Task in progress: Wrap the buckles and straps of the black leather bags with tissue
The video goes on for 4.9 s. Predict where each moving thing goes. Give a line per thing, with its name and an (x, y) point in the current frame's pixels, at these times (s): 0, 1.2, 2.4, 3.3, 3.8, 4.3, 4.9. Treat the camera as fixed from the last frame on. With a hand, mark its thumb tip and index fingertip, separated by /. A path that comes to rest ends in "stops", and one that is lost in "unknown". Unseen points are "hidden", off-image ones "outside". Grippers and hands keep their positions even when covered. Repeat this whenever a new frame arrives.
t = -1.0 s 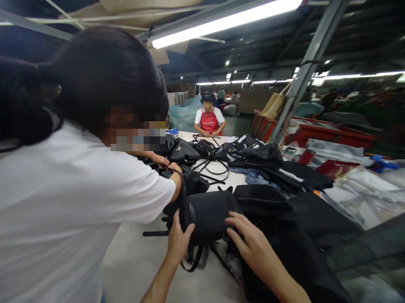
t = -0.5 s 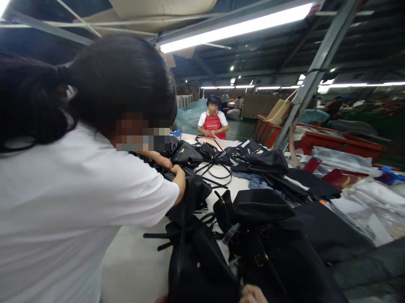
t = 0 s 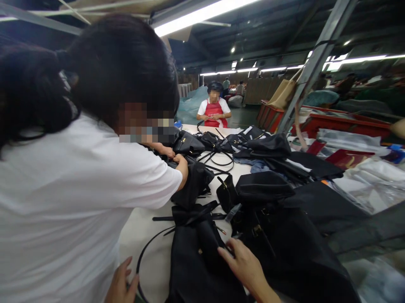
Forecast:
black leather backpack with gold buckle: (199, 261) (196, 246) outside (190, 302) (184, 287) (179, 275) (178, 280)
right hand: (222, 251)/(225, 253) (213, 247)/(216, 255) outside/(196, 301) unknown

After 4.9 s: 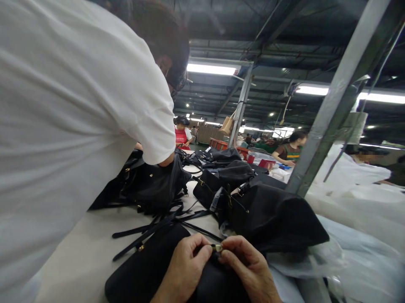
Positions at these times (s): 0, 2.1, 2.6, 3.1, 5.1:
black leather backpack with gold buckle: (180, 271) (170, 269) (172, 265) (173, 267) (202, 301)
left hand: (212, 247)/(213, 259) (204, 271)/(210, 241) (116, 248)/(117, 254) (146, 262)/(154, 243) outside

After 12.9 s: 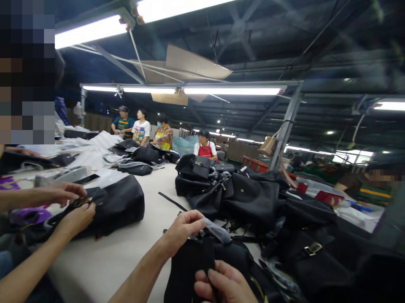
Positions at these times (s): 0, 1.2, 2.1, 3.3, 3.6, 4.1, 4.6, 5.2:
black leather backpack with gold buckle: (212, 271) (219, 286) (225, 298) (229, 293) (230, 291) (233, 287) stops
left hand: (209, 220)/(206, 230) (192, 241)/(199, 242) (197, 282)/(193, 275) (207, 289)/(212, 271) (211, 285)/(210, 274) (203, 271)/(195, 257) (202, 278)/(204, 288) (200, 283)/(208, 294)
right hand: (200, 260)/(203, 265) (197, 273)/(193, 281) (198, 276)/(196, 254) (205, 280)/(201, 255) (204, 280)/(200, 259) (207, 272)/(208, 253) (211, 274)/(211, 254) (208, 284)/(214, 264)

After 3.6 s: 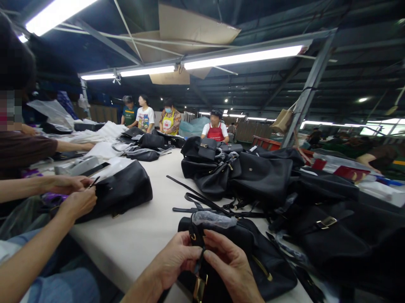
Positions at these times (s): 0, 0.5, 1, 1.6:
left hand: (212, 256)/(213, 245) (205, 244)/(197, 232) (204, 249)/(206, 258) (202, 254)/(209, 264)
right hand: (205, 251)/(203, 233) (208, 245)/(210, 228) (212, 247)/(213, 229) (210, 255)/(217, 237)

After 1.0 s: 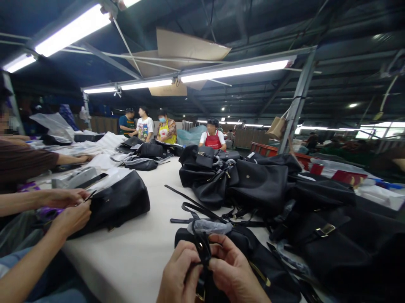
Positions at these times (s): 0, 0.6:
right hand: (208, 260)/(209, 240) (206, 269)/(213, 249)

